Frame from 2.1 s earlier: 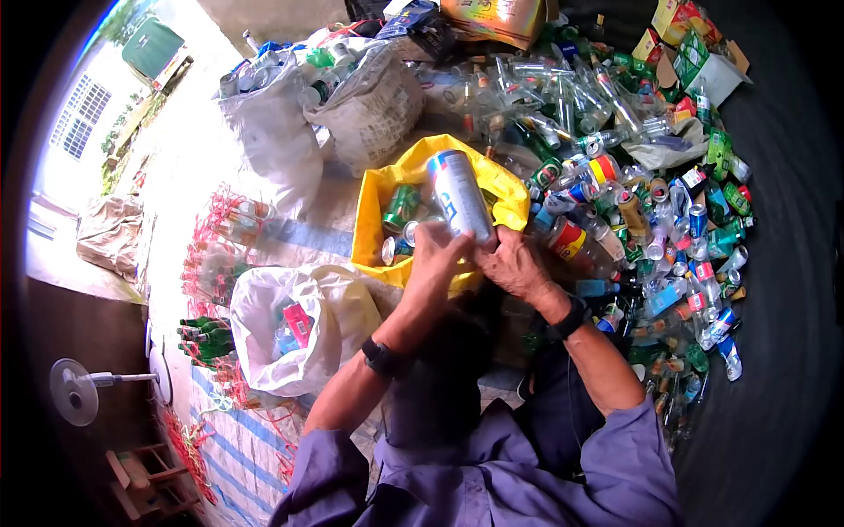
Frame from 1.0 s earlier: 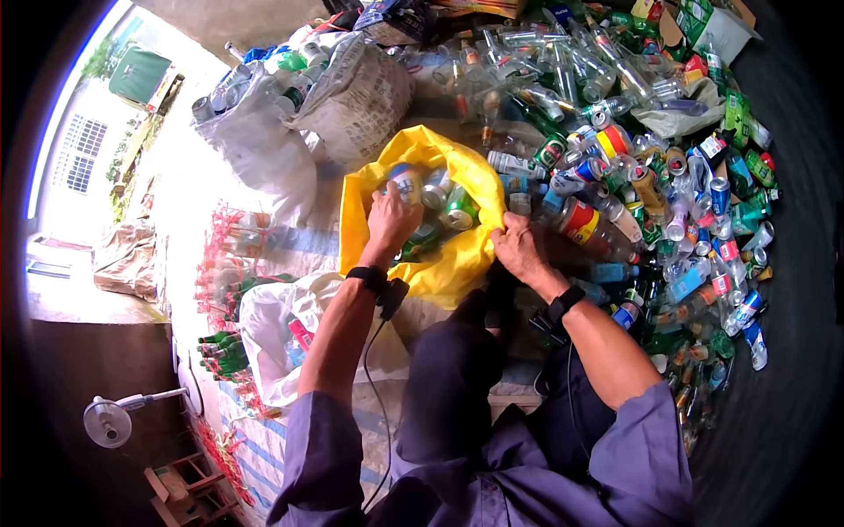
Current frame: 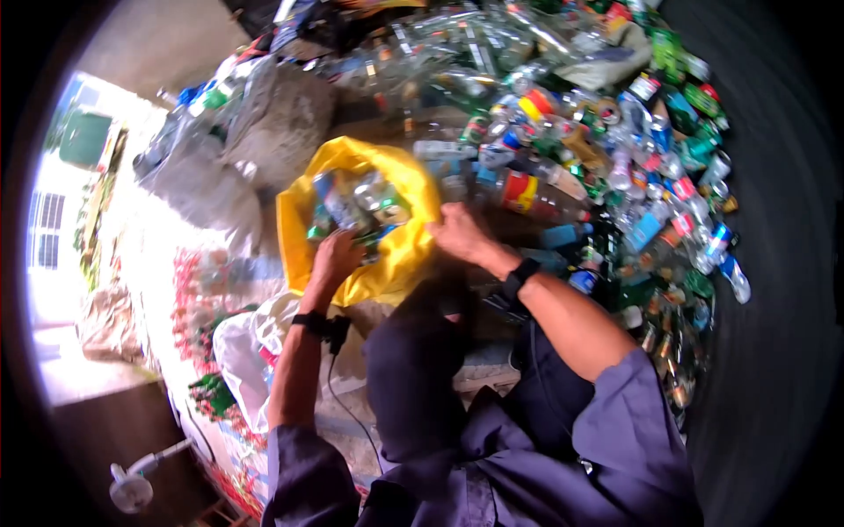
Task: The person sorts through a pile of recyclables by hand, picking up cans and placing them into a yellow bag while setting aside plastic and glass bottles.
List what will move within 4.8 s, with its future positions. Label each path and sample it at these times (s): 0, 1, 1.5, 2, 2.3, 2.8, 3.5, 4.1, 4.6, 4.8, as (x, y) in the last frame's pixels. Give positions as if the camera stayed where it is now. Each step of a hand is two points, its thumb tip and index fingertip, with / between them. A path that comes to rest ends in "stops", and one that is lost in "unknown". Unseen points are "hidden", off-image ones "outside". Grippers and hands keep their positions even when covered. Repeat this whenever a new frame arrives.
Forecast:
small water bottle with dark blue label: (584, 278) (584, 278) (575, 281) (560, 286) stops
clear square bottle with white cap: hidden hidden (654, 299) (654, 299) (642, 306) (634, 313) (628, 318) (620, 321) stops
left hand: (361, 243)/(360, 232) (562, 226)/(563, 222) (550, 221)/(551, 224) (552, 222)/(552, 226) (551, 222)/(552, 229) (556, 222)/(553, 227) (554, 230)/(552, 232) (559, 241)/(558, 239) (570, 261)/(565, 258) (578, 271)/(574, 264)
right hand: (428, 220)/(441, 220) (589, 217)/(589, 218) (564, 292)/(569, 275) (554, 299)/(559, 281) (584, 312)/(593, 303) (582, 326)/(591, 313) (595, 332)/(598, 316) (654, 330)/(663, 320) (706, 301)/(709, 301) (695, 287)/(702, 282)

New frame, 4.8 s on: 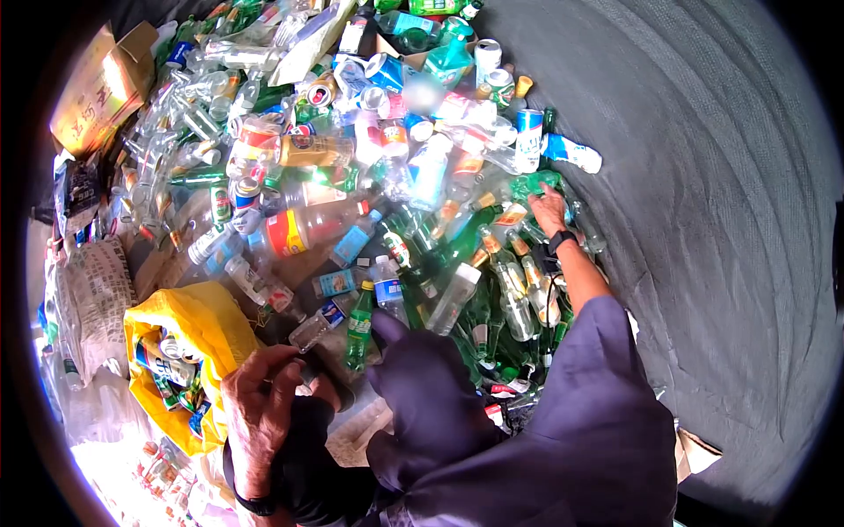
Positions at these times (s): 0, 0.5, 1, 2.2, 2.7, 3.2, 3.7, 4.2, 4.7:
green plastic bottle with yellow cap: (535, 184) (531, 181) (509, 210) stops
tall blue and white can: (527, 140) (527, 140) (527, 140) (539, 151) (544, 184) (468, 212) (269, 390) (182, 392) (191, 387)
left hand: (292, 364)/(293, 351) (298, 370)/(295, 354) (301, 376)/(298, 354) (284, 387)/(279, 365) (270, 386)/(264, 369) (283, 384)/(274, 366) (269, 452)/(210, 411) (192, 424)/(171, 411) (192, 417)/(172, 405)
right hand: (531, 192)/(536, 180) (508, 194)/(519, 169) (502, 184)/(503, 178) (538, 163)/(544, 136) (533, 192)/(559, 179) (504, 221)/(518, 212) (262, 420)/(274, 374) (237, 427)/(242, 401) (222, 395)/(227, 383)

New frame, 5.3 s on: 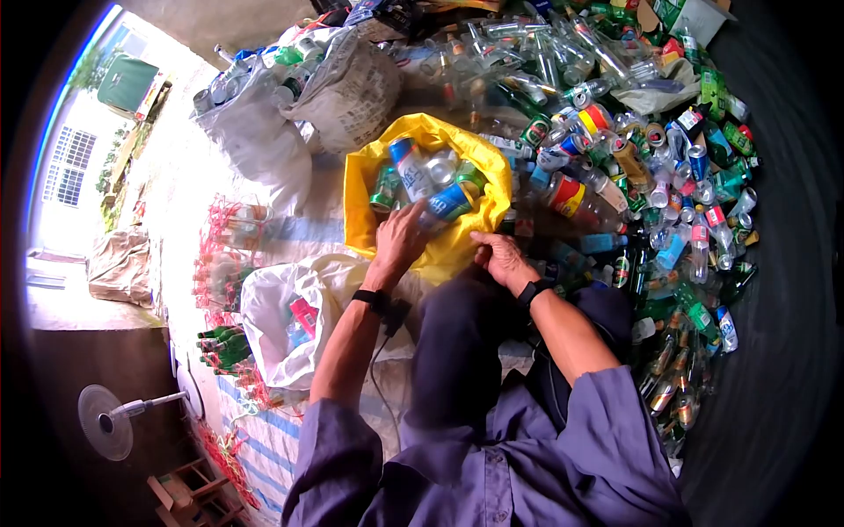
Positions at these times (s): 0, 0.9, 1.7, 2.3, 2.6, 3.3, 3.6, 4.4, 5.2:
tall blue and white can: (442, 207) (447, 211) (441, 213) (428, 216) (441, 232) (440, 232) (440, 231) (450, 230) hidden
left hand: (432, 224)/(426, 197) (432, 230)/(427, 200) (386, 250)/(392, 245) (387, 264)/(393, 258) (375, 253)/(380, 244) (372, 263)/(386, 258) (389, 265)/(410, 262) (375, 280)/(386, 269) (594, 230)/(590, 231)
right hand: (471, 231)/(475, 227) (477, 221)/(465, 235) (482, 226)/(472, 245) (438, 221)/(437, 204) (432, 236)/(424, 219) (431, 233)/(430, 222) (455, 213)/(458, 197) (681, 334)/(690, 330) (681, 323)/(693, 314)

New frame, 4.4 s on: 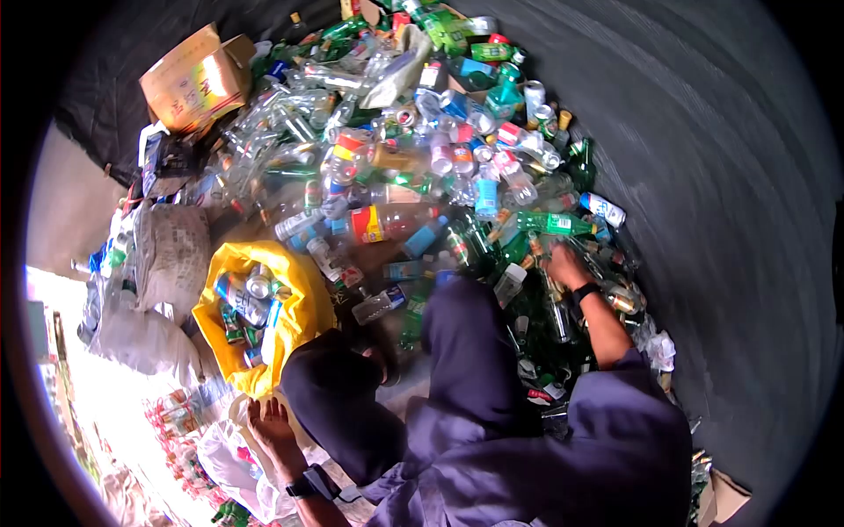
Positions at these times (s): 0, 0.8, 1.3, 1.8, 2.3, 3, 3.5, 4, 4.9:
dented white and blue can: (603, 209) (603, 209) (603, 209) (603, 209) (598, 207) (580, 191) (441, 246) (359, 255) (258, 309)
left hand: (247, 405)/(254, 390) (289, 290)/(294, 289) (337, 273)/(339, 273) (328, 275)/(328, 280) (333, 279)/(331, 282) (340, 277)/(340, 276) (372, 283)/(370, 227) (348, 298)/(326, 248) (261, 339)/(240, 329)
right hand: (542, 257)/(550, 247) (538, 247)/(545, 230) (579, 239)/(596, 219) (613, 245)/(617, 232) (607, 214)/(614, 214) (593, 204)/(594, 212) (480, 242)/(464, 233) (441, 251)/(427, 230) (506, 336)/(501, 326)

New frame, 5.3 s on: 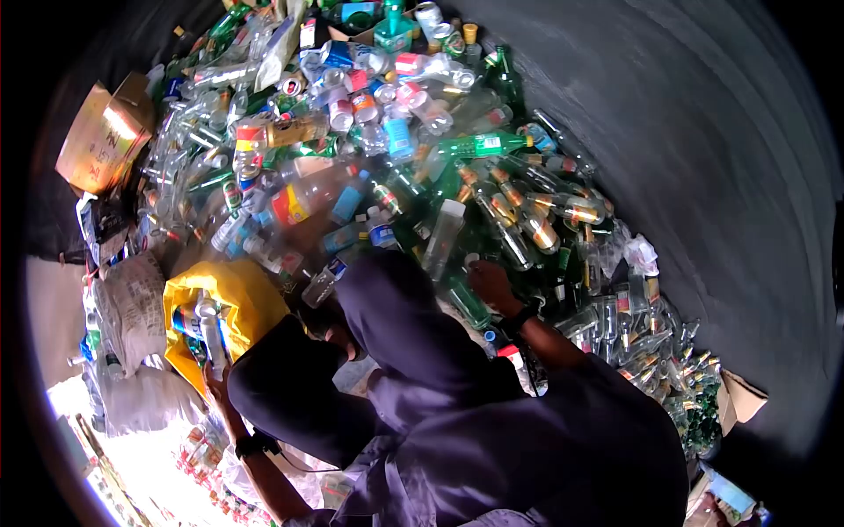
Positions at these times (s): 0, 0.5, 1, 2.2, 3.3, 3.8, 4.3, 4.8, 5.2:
clear plastic bottle with red label: (422, 104) (422, 104) (422, 104) (422, 104) (422, 104) (422, 124) (415, 220) (401, 209) (401, 209)
left hand: (222, 367)/(208, 359) (228, 376)/(230, 370) (208, 369)/(206, 361) (282, 290)/(277, 273) (295, 272)/(294, 257) (300, 275)/(297, 256) (306, 281)/(303, 260) (301, 289)/(292, 271) (293, 295)/(283, 275)
right hand: (468, 274)/(467, 267) (494, 252)/(497, 249) (504, 239)/(515, 219) (499, 237)/(514, 218) (436, 124)/(458, 103) (424, 144)/(444, 136) (447, 210)/(457, 194) (514, 133)/(515, 124) (527, 141)/(520, 125)

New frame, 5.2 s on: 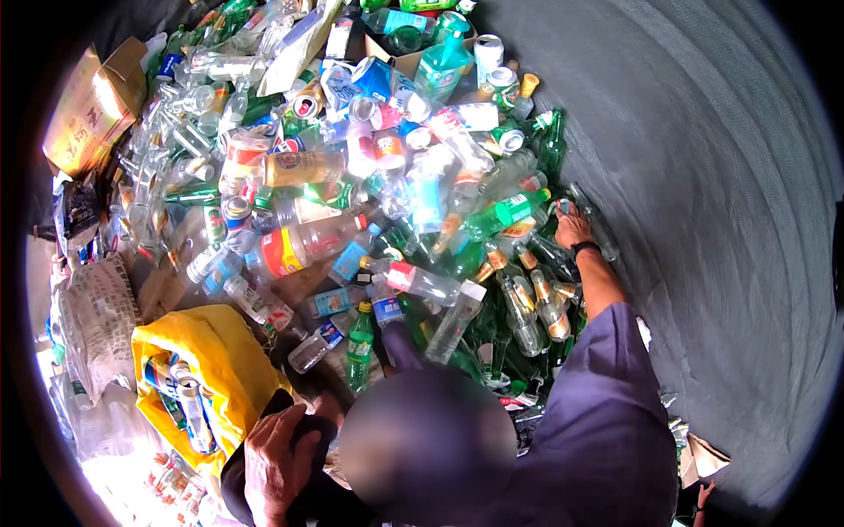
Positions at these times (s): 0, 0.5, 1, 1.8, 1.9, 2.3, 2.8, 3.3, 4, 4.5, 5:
clear bottle with light blue label: (564, 208) (567, 209) (574, 211) (578, 227) (576, 236) (488, 308) (483, 328) stops
left hand: (316, 435)/(301, 409) (313, 430)/(299, 402) (313, 427)/(297, 398) (306, 424)/(293, 398) (305, 425)/(294, 400) (307, 425)/(297, 402) (260, 449)/(248, 423) (201, 473)/(200, 461) (290, 496)/(290, 492) (297, 497)/(298, 492) (227, 486)/(237, 473)
right hand: (563, 226)/(557, 204) (564, 230)/(565, 203) (566, 226)/(573, 207) (574, 239)/(595, 227) (574, 254)/(596, 241) (501, 347)/(521, 325) (493, 361)/(516, 338) (484, 385)/(505, 357) (487, 406)/(490, 403) (485, 403)/(488, 401) (470, 392)/(472, 382)

